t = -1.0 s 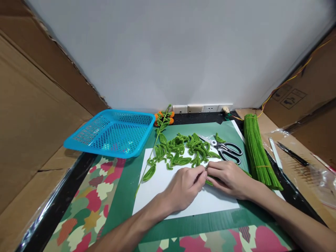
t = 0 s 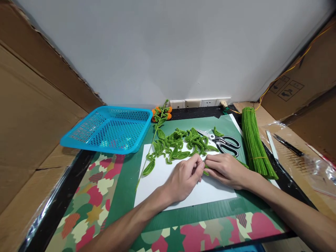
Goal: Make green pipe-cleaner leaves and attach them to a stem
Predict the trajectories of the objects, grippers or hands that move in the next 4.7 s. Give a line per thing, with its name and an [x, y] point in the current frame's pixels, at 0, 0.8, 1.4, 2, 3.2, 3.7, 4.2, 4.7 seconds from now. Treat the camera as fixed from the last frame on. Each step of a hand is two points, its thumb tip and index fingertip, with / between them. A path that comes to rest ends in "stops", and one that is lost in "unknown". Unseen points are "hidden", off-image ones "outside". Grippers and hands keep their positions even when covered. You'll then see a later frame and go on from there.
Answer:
green pipe cleaner: [206, 172] [208, 175] [209, 175] [211, 177] [213, 178] stops
left hand: [206, 163]/[201, 173] [206, 168]/[200, 178] [207, 168]/[201, 179] [208, 172]/[201, 180] [212, 174]/[204, 182] stops
right hand: [205, 169]/[208, 172] [206, 169]/[207, 172] [206, 169]/[208, 173] [207, 171]/[209, 175] [211, 173]/[211, 174] stops

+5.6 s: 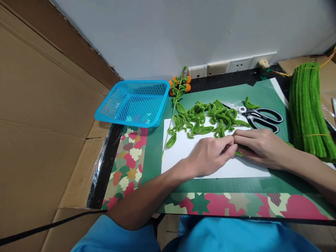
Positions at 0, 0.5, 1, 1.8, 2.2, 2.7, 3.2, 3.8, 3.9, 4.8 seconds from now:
left hand: [237, 147]/[227, 154] [238, 148]/[227, 154] [238, 148]/[228, 154] [239, 147]/[229, 154] [239, 147]/[230, 155] [240, 147]/[231, 155] [240, 147]/[233, 155] [241, 147]/[235, 155] [241, 147]/[234, 155] [241, 148]/[231, 156]
right hand: [235, 146]/[235, 148] [236, 146]/[236, 149] [236, 146]/[237, 149] [237, 147]/[238, 149] [238, 147]/[239, 149] [238, 146]/[239, 149] [239, 146]/[241, 149] [240, 147]/[242, 149] stops

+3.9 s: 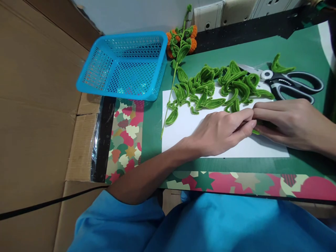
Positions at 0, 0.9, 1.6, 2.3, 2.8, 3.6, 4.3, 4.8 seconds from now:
left hand: [258, 123]/[245, 133] [257, 124]/[241, 134] [251, 122]/[235, 132] [250, 124]/[234, 133] [251, 124]/[234, 133] [253, 127]/[237, 135] [255, 127]/[239, 135] [255, 127]/[240, 135]
right hand: [254, 123]/[256, 126] [252, 120]/[256, 123] [247, 118]/[252, 123] [248, 117]/[252, 123] [249, 117]/[253, 123] [249, 120]/[253, 125] stops

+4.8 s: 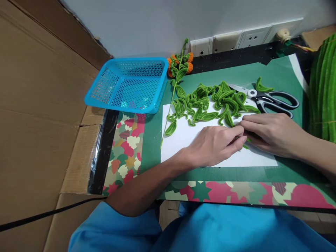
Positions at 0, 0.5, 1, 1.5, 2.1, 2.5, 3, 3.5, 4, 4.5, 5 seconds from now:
left hand: [246, 139]/[234, 145] [246, 139]/[234, 146] [248, 140]/[236, 145] [248, 140]/[238, 146] [248, 140]/[240, 145] [249, 140]/[239, 145] [248, 139]/[240, 144] [249, 139]/[240, 145] [249, 139]/[240, 145] [248, 139]/[242, 144] [249, 139]/[243, 144]
right hand: [242, 133]/[246, 136] [242, 132]/[247, 136] [243, 133]/[248, 136] [244, 133]/[250, 136] [244, 133]/[248, 135] [245, 133]/[249, 136] [245, 133]/[250, 136] [245, 133]/[250, 136] [245, 132]/[248, 135] [245, 133]/[251, 135] [247, 134]/[254, 135]

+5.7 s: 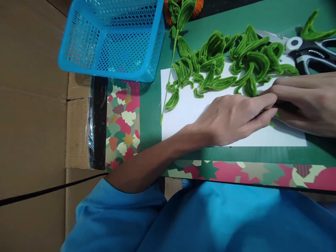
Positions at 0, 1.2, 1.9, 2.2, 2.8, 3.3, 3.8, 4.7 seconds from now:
green pipe cleaner: [277, 116] [277, 116] [277, 117] [276, 117] [272, 118] [269, 117] stops
left hand: [277, 111]/[262, 120] [277, 111]/[263, 121] [275, 112]/[263, 119] [274, 113]/[259, 119] [273, 114]/[255, 120] [267, 112]/[248, 120] [266, 112]/[246, 120] [265, 112]/[245, 120]
right hand: [269, 105]/[274, 106] [269, 106]/[275, 107] [269, 105]/[276, 107] [269, 105]/[276, 108] [265, 106]/[268, 109] [262, 104]/[264, 109] stops

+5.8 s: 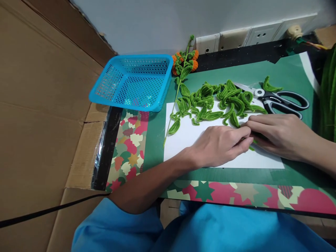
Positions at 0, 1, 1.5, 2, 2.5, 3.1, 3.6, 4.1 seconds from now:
left hand: [253, 141]/[241, 146] [254, 140]/[241, 146] [254, 141]/[242, 146] [254, 141]/[243, 145] [256, 141]/[246, 145] [256, 140]/[246, 145] [256, 141]/[247, 146] [255, 141]/[250, 145]

